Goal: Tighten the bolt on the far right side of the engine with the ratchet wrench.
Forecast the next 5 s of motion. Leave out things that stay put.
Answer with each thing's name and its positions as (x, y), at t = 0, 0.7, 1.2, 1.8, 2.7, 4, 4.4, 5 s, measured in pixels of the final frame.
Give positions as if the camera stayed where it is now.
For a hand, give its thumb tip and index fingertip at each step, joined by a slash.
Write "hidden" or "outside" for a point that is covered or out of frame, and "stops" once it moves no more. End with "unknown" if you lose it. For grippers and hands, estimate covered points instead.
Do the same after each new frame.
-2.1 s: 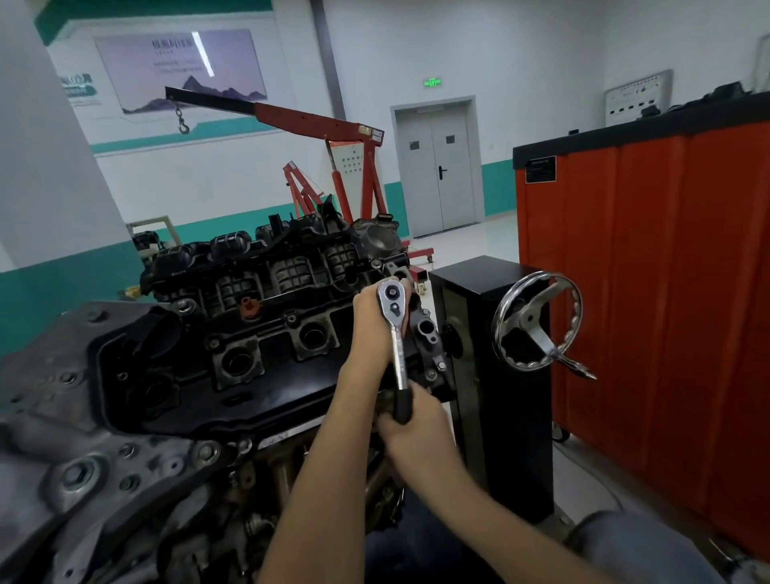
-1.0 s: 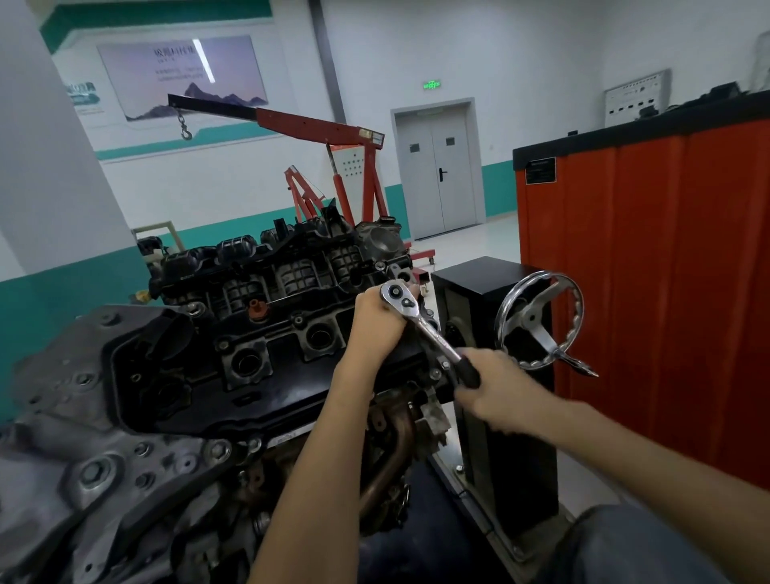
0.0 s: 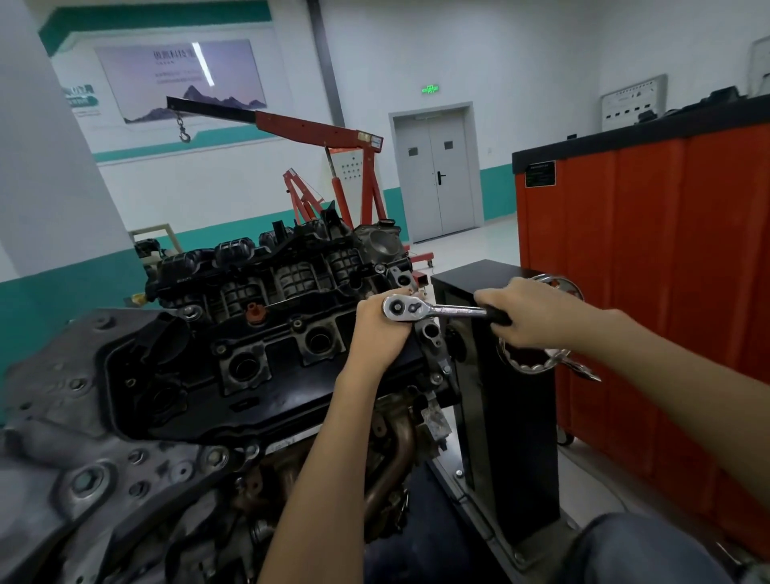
chrome ratchet wrench with black grip: (450, 312) (458, 318) (414, 358) (433, 350) (424, 360) (441, 318) (414, 363) (427, 365)
left hand: (414, 297)/(418, 321) (411, 305)/(417, 320) (412, 295)/(402, 308) (414, 289)/(406, 318) (414, 295)/(409, 315) (405, 290)/(393, 316) (410, 296)/(393, 315) (416, 305)/(413, 324)
right hand: (489, 323)/(488, 321) (495, 349)/(494, 350) (404, 424)/(400, 425) (452, 408)/(455, 407) (419, 433)/(418, 425) (482, 332)/(478, 327) (420, 425)/(421, 424) (425, 432)/(426, 426)

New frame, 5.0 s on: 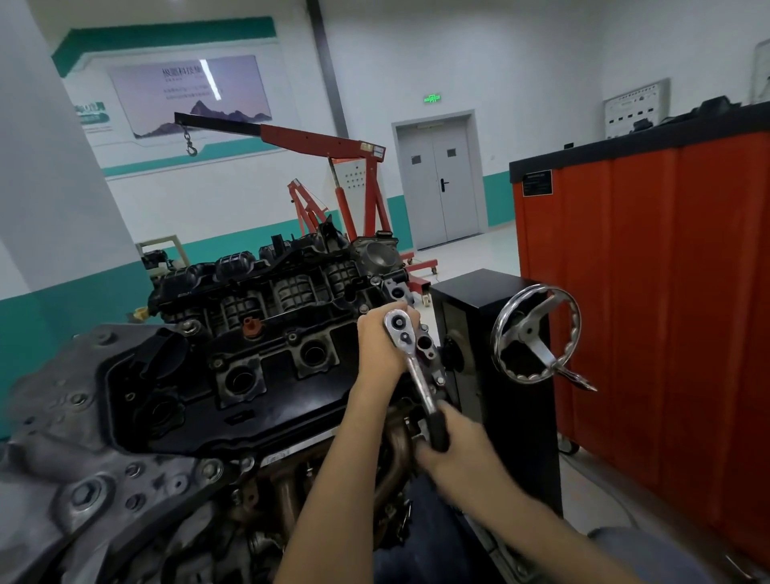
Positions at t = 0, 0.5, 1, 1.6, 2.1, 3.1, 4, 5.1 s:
chrome ratchet wrench with black grip: (419, 378) (446, 326) (401, 379) (423, 372) (449, 330) (426, 355) (415, 374) (428, 363)
left hand: (408, 318)/(403, 337) (406, 326)/(393, 335) (403, 311)/(388, 330) (419, 302)/(403, 331) (423, 313)/(404, 342) (396, 313)/(395, 334) (408, 321)/(405, 333) (412, 310)/(391, 332)
right hand: (417, 445)/(417, 438) (486, 334)/(479, 329) (399, 442)/(394, 432) (419, 445)/(418, 438) (489, 344)/(487, 342) (458, 401)/(457, 397) (408, 442)/(399, 431) (451, 420)/(438, 409)

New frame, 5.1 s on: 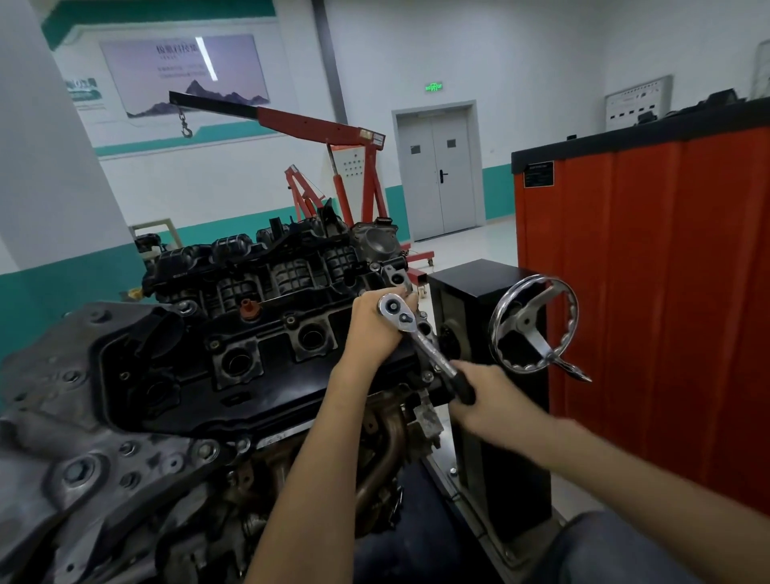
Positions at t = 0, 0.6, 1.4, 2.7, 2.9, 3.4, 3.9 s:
chrome ratchet wrench with black grip: (427, 348) (408, 359) (402, 358) (428, 332) (407, 361) (435, 318) (427, 349)
left hand: (412, 296)/(391, 316) (410, 299)/(399, 315) (404, 296)/(386, 314) (400, 287)/(388, 315) (409, 288)/(392, 312) (399, 291)/(395, 316) (410, 293)/(393, 318)
right hand: (449, 406)/(436, 394) (398, 429)/(394, 422) (409, 422)/(405, 420) (465, 367)/(467, 363) (406, 427)/(403, 425) (477, 331)/(472, 326) (450, 400)/(439, 390)

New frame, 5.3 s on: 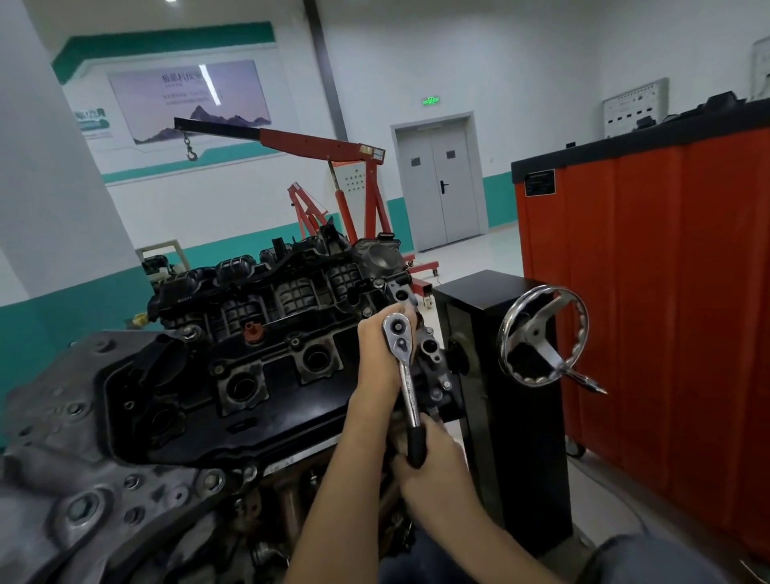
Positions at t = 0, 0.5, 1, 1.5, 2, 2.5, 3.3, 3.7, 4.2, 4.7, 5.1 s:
chrome ratchet wrench with black grip: (407, 385) (437, 347) (442, 361) (407, 381) (438, 332) (438, 351) (453, 346) (429, 379) (449, 322) (418, 379) (431, 339)
left hand: (412, 308)/(397, 331) (406, 315)/(391, 337) (417, 316)/(395, 336) (404, 316)/(397, 330) (401, 316)/(391, 333) (412, 304)/(393, 335) (417, 323)/(409, 344) (415, 307)/(405, 334) (415, 320)/(411, 346) (415, 307)/(392, 336) (399, 304)/(386, 332)
right hand: (393, 457)/(385, 440) (481, 371)/(481, 365) (473, 412)/(462, 399) (394, 456)/(387, 444) (487, 345)/(485, 335) (479, 395)/(466, 392) (494, 388)/(485, 384) (432, 452)/(425, 440) (491, 325)/(483, 320) (425, 451)/(414, 437) (478, 366)/(473, 357)

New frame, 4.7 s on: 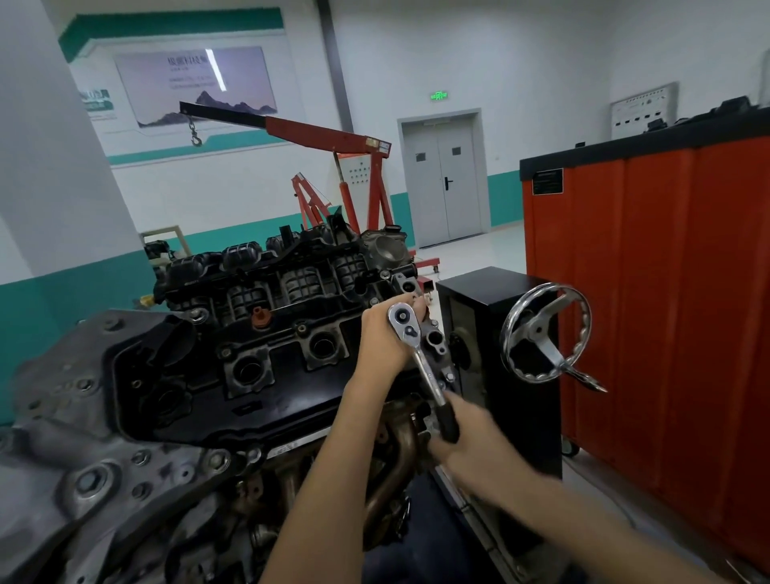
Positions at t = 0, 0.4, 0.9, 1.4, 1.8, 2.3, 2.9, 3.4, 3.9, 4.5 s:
chrome ratchet wrench with black grip: (425, 368) (438, 330) (447, 347) (417, 372) (458, 320) (415, 371) (424, 370) (456, 324) (429, 370) (435, 370)
left hand: (423, 298)/(401, 325) (408, 294)/(395, 321) (423, 307)/(398, 326) (415, 297)/(406, 318) (420, 315)/(411, 333) (414, 302)/(401, 320) (417, 306)/(409, 320) (415, 312)/(397, 323) (419, 307)/(408, 323) (416, 312)/(417, 320)
right hand: (429, 439)/(419, 425) (484, 358)/(480, 349) (480, 394)/(467, 381) (410, 447)/(404, 430) (502, 334)/(495, 330) (415, 442)/(412, 434) (419, 447)/(413, 432) (501, 339)/(496, 335) (431, 444)/(423, 433) (431, 448)/(430, 436)

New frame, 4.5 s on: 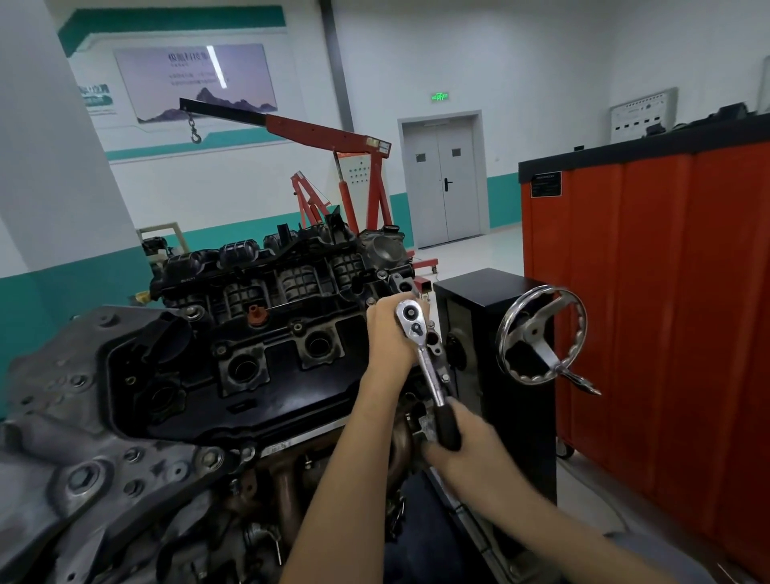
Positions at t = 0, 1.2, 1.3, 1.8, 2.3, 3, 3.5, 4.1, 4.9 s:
chrome ratchet wrench with black grip: (430, 370) (456, 327) (452, 315) (424, 370) (435, 362) (438, 342) (448, 344) (417, 370) (425, 368)
left hand: (411, 312)/(412, 320) (418, 316)/(405, 331) (411, 314)/(414, 334) (411, 311)/(394, 321) (408, 308)/(407, 326) (402, 304)/(392, 319) stops
right hand: (424, 447)/(424, 436) (500, 348)/(490, 342) (493, 319)/(485, 311) (431, 440)/(422, 429) (445, 431)/(444, 422) (473, 390)/(472, 383) (485, 392)/(474, 384) (424, 443)/(415, 431) (432, 441)/(419, 422)

